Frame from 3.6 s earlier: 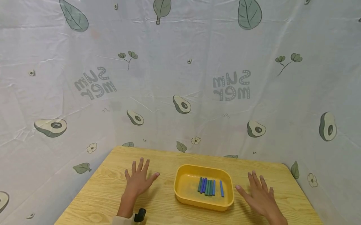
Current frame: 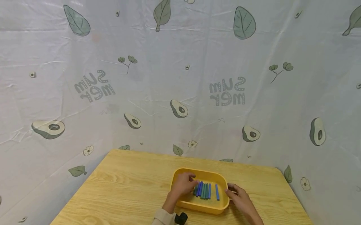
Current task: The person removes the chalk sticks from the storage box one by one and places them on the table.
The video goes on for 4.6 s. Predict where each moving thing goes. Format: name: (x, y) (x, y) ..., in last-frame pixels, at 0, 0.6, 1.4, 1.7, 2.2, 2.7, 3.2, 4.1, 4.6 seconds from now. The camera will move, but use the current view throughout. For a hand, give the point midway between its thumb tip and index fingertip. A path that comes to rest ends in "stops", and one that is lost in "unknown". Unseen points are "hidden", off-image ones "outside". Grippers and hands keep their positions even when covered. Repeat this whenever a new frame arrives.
green chalk stick: (195, 189) (195, 189) (195, 189) (195, 188) (195, 186) (190, 180) (181, 176) (159, 176) (157, 181)
left hand: (201, 179) (201, 184) (201, 185) (201, 184) (201, 182) (196, 176) (185, 172) (162, 172) (160, 178)

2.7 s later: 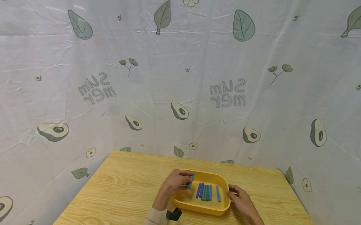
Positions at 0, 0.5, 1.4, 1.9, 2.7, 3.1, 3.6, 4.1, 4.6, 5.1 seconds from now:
green chalk stick: (191, 181) (181, 177) (160, 176) (158, 182) (158, 187) stops
left hand: (197, 177) (186, 173) (163, 173) (161, 179) (161, 183) (162, 183) (164, 176) (175, 174) (192, 176) (199, 177)

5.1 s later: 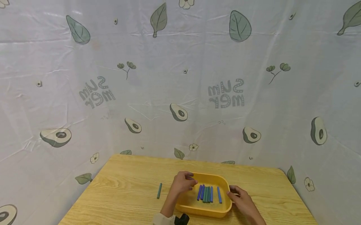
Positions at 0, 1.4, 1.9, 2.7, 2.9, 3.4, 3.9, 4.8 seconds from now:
blue chalk stick: (200, 193) (200, 192) (199, 192) (198, 189) (197, 188) (192, 184) (183, 182) (167, 184)
left hand: (199, 179) (204, 188) (203, 188) (203, 185) (202, 183) (197, 180) (188, 177) (170, 180)

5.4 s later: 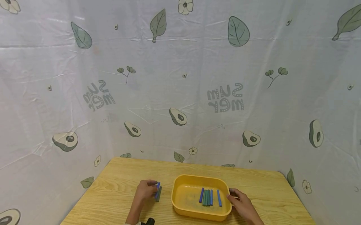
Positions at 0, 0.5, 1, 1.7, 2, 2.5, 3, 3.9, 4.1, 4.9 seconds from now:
left hand: (161, 186) (160, 188) (160, 188) (164, 181) (168, 179) (177, 178) (188, 178) (203, 185) (205, 187) (205, 192)

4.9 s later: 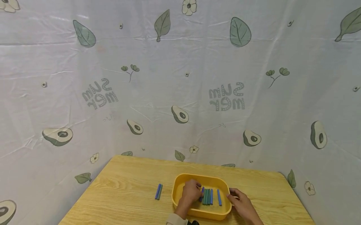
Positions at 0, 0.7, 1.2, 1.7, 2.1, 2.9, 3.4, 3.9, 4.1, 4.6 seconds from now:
blue chalk stick: (202, 194) (202, 194) (202, 191) (199, 186) (194, 185) (180, 182) (166, 180) (157, 182) (157, 183) (156, 186)
left hand: (206, 191) (206, 192) (208, 189) (204, 184) (198, 182) (184, 180) (170, 178) (161, 179) (159, 180) (159, 184)

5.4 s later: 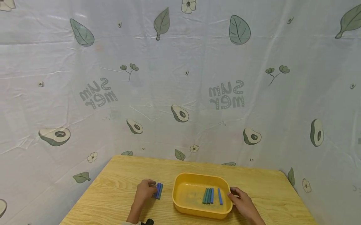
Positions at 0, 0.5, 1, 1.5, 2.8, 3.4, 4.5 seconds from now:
left hand: (160, 187) (160, 182) (171, 177) (182, 175) (208, 186) (210, 193) (209, 193)

